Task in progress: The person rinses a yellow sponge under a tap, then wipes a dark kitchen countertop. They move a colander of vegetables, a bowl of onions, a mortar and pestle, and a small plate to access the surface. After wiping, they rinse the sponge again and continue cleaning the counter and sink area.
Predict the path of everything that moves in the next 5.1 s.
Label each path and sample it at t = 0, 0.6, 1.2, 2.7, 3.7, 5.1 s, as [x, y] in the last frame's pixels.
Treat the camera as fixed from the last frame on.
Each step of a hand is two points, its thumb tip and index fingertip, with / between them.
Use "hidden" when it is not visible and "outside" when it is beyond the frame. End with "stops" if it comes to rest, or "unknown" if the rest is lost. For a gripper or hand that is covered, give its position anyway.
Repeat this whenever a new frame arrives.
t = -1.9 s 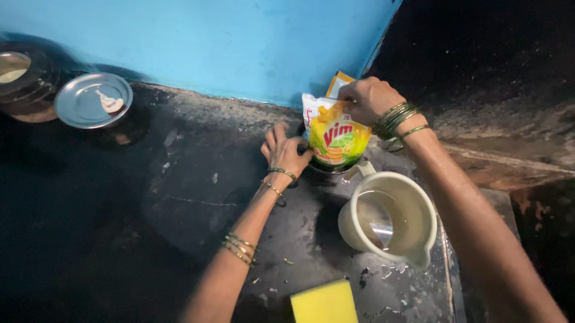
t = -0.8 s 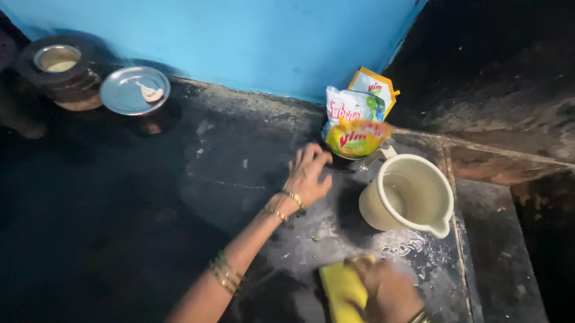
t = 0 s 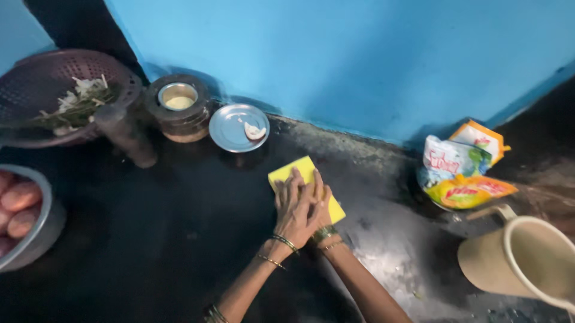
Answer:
yellow sponge: [306, 191] [273, 138] [362, 182] [286, 188] [481, 319] outside
left hand: [324, 204]/[313, 179] [287, 143]/[275, 124] [372, 200]/[376, 178] [312, 192]/[302, 177] outside/[517, 319] outside
right hand: [289, 210]/[292, 186] [265, 148]/[269, 129] [343, 181]/[355, 166] [296, 193]/[295, 189] [456, 287]/[465, 268] outside

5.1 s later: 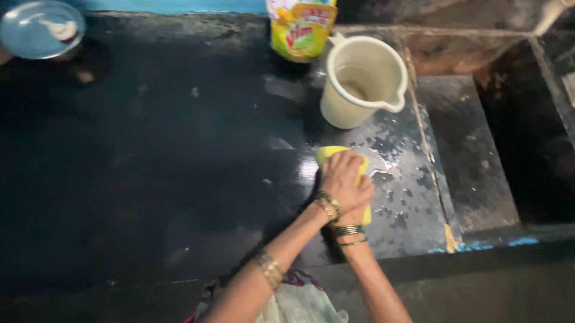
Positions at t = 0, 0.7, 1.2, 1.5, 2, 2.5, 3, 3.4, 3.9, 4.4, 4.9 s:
yellow sponge: [344, 184] [330, 178] [108, 252] [211, 227] [313, 183] [278, 167] [106, 170] [60, 230] [189, 215] [379, 181] [234, 198]
left hand: [369, 183]/[361, 163] [372, 198]/[365, 187] [131, 224]/[123, 211] [236, 202]/[233, 196] [357, 177]/[355, 142] [302, 159]/[295, 140] [112, 161]/[104, 151] [31, 230]/[34, 226] [175, 212]/[168, 211] [365, 158]/[351, 172] [209, 197]/[199, 190]
right hand: [338, 184]/[350, 178] [322, 216]/[326, 197] [97, 273]/[93, 233] [218, 217]/[213, 199] [329, 181]/[328, 167] [265, 194]/[274, 162] [95, 188]/[79, 172] [63, 248]/[57, 243] [182, 231]/[180, 223] [366, 181]/[363, 180] [231, 222]/[208, 210]

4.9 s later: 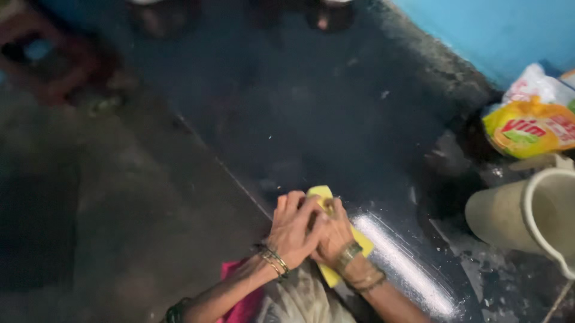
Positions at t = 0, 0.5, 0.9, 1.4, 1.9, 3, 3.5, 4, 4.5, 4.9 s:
yellow sponge: [334, 235] [313, 214] [274, 153] [276, 146] [326, 195] [216, 110] [323, 214] outside outside outside
left hand: [323, 219]/[319, 204] [293, 196]/[288, 172] [269, 113]/[264, 104] [274, 122]/[259, 102] [304, 165]/[300, 148] [239, 110]/[215, 89] [349, 228]/[315, 210] outside outside outside
right hand: [309, 244]/[304, 219] [285, 206]/[283, 183] [259, 133]/[255, 113] [256, 128]/[254, 119] [300, 174]/[293, 173] [210, 121]/[207, 107] [302, 239]/[291, 222] outside outside outside

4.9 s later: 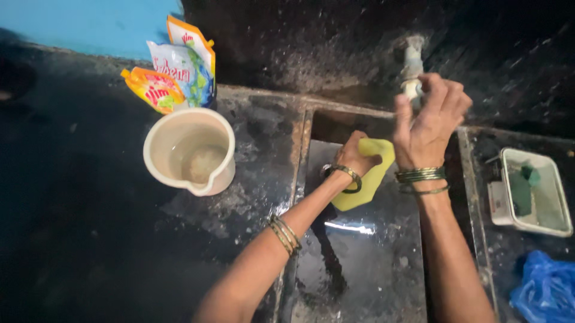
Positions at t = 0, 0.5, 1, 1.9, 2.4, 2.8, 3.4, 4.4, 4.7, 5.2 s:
yellow sponge: [362, 174] [364, 177] [368, 183] [368, 184] [363, 190] [360, 193] [356, 194] [366, 188] [363, 196] [361, 188]
left hand: [380, 158]/[366, 142] [380, 164]/[370, 147] [368, 169]/[377, 154] [364, 161]/[373, 166] [361, 157]/[360, 165] [359, 166]/[359, 173] [349, 189]/[357, 181] [348, 170]/[362, 178] [348, 175]/[353, 187] [352, 163]/[368, 185]
right hand: [400, 99]/[421, 79] [464, 92]/[439, 93] [375, 165]/[379, 149] [364, 167]/[379, 156] [362, 167]/[360, 170] [367, 172]/[371, 171] [366, 174]/[379, 166] [364, 177]/[368, 177] [365, 177]/[363, 187] [358, 187]/[369, 171]

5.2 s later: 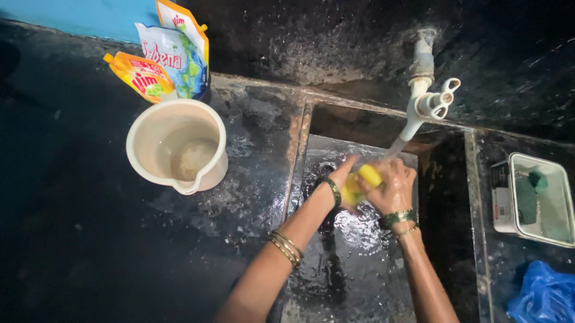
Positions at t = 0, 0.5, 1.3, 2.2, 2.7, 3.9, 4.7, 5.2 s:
yellow sponge: [361, 183] [370, 172] [372, 192] [374, 196] [370, 201] [390, 208] [381, 189] [415, 210]
left hand: [352, 156]/[368, 179] [380, 171]/[363, 141] [383, 178]/[369, 157] [357, 180]/[370, 191] [370, 189]/[365, 188] [408, 229]/[402, 226] [373, 212]/[366, 209] [424, 217]/[420, 235]
right hand: [358, 182]/[371, 166] [454, 121]/[452, 79] [401, 185]/[385, 175] [368, 185]/[377, 172] [391, 174]/[377, 191] [382, 184]/[385, 185] [376, 163]/[376, 177] [445, 206]/[426, 185]

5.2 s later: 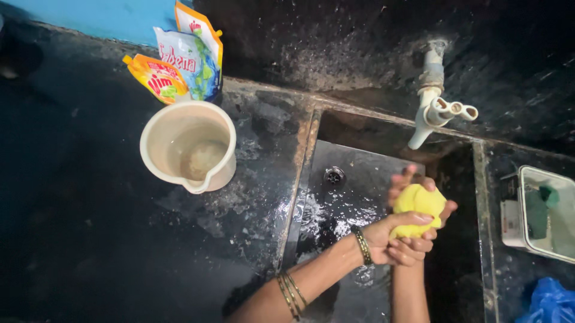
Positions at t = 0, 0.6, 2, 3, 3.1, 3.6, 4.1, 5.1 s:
yellow sponge: [417, 211] [397, 223] hidden [259, 228] [217, 226] [142, 216] [135, 227] [135, 227]
left hand: [426, 218]/[422, 235] [410, 240]/[398, 243] [358, 223]/[358, 217] [184, 293]/[205, 228] [120, 273]/[134, 222] [17, 218]/[28, 215] [130, 63]/[129, 60] [123, 56]/[124, 50]
right hand: [446, 207]/[428, 187] [399, 175]/[391, 180] [380, 178]/[378, 186] [215, 300]/[213, 213] [154, 301]/[130, 216] [31, 249]/outside [181, 59]/[192, 56] [179, 69]/[191, 57]

